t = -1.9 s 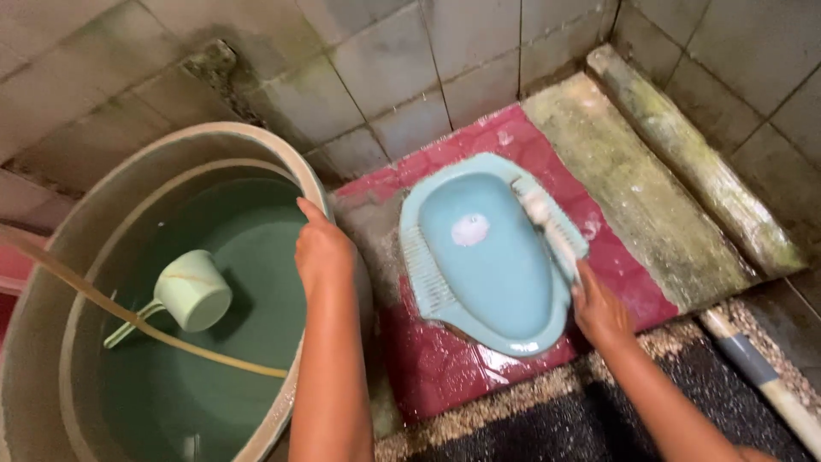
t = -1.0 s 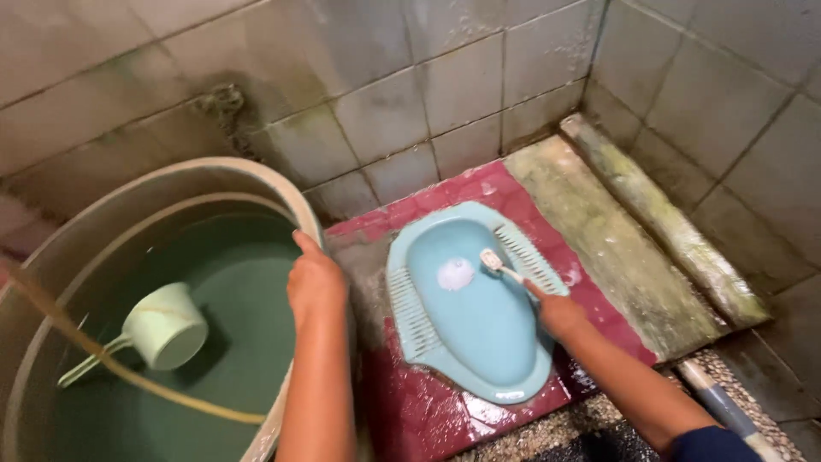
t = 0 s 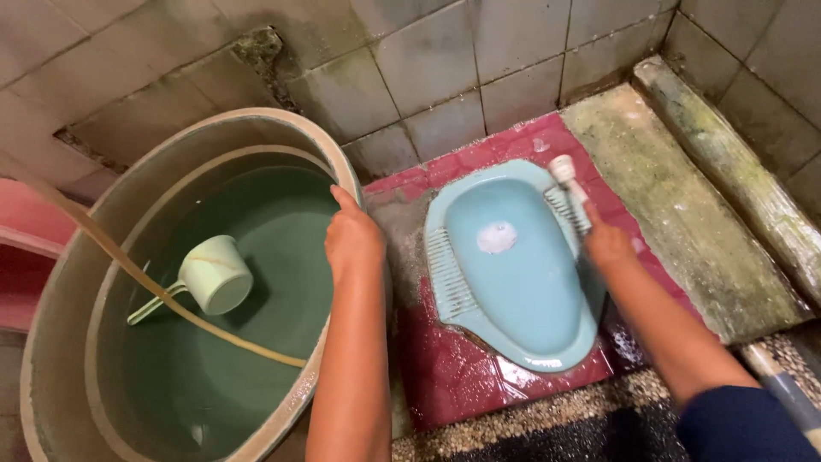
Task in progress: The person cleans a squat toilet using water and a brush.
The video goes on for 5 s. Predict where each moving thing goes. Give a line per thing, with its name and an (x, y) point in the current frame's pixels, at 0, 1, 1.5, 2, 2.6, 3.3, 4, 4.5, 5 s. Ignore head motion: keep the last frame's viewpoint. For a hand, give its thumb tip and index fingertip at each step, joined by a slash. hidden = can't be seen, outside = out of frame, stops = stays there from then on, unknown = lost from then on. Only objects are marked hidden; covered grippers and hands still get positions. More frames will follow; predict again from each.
white long-handled scrub brush: (577, 194) (509, 200) (492, 181) (536, 160) (552, 148) (496, 172) (578, 298) (624, 254) (582, 239)
right hand: (591, 231)/(588, 201) (531, 234)/(527, 199) (536, 200)/(534, 172) (529, 205)/(518, 176) (551, 169)/(553, 152) (495, 217)/(483, 189) (605, 364)/(608, 331) (633, 304)/(645, 272) (598, 283)/(600, 259)

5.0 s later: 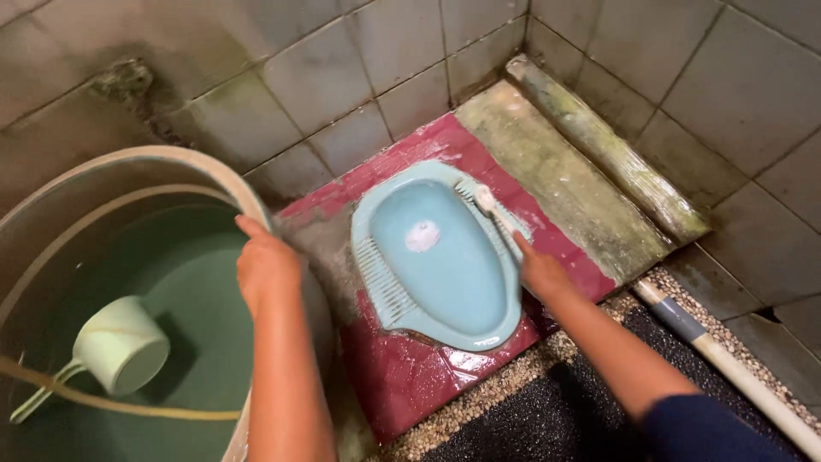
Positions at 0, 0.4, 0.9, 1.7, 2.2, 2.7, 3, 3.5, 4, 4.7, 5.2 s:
white long-handled scrub brush: (503, 222) (539, 248) (548, 248) (497, 200) (560, 289) (538, 312) (513, 256) (540, 236) (510, 212) (478, 193) (479, 199)
left hand: (288, 255)/(231, 219) (283, 252)/(233, 213) (284, 252)/(236, 218) stops
right hand: (524, 258)/(522, 236) (559, 291)/(557, 260) (567, 290)/(566, 260) (518, 238)/(512, 208) (591, 348)/(584, 306) (580, 366)/(568, 324) (560, 293)/(530, 262) (565, 286)/(559, 251) (533, 249)/(527, 219) (512, 221)/(488, 199) (518, 218)/(486, 203)

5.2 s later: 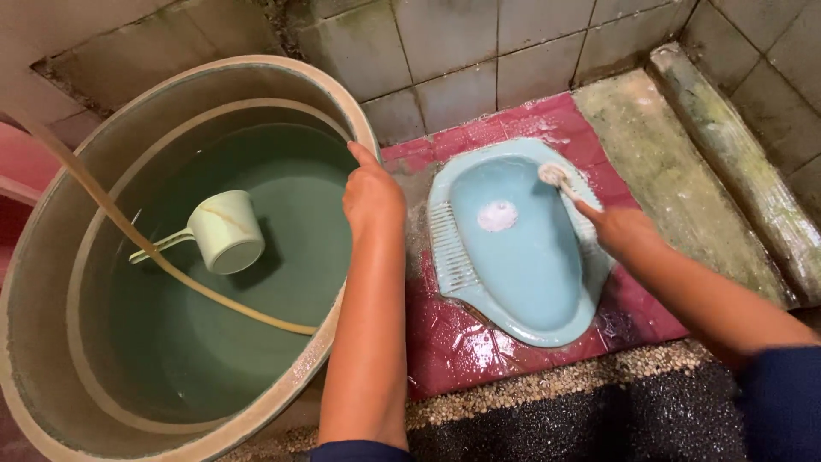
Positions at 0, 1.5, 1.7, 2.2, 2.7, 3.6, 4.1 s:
white long-handled scrub brush: (571, 194) (592, 241) (572, 207) (580, 204) (601, 208) (568, 220) (567, 222)
right hand: (607, 225)/(577, 200) (617, 278)/(594, 243) (603, 240)/(574, 214) (624, 242)/(590, 207) (620, 252)/(613, 215) (602, 240)/(573, 219) (605, 248)/(570, 222)

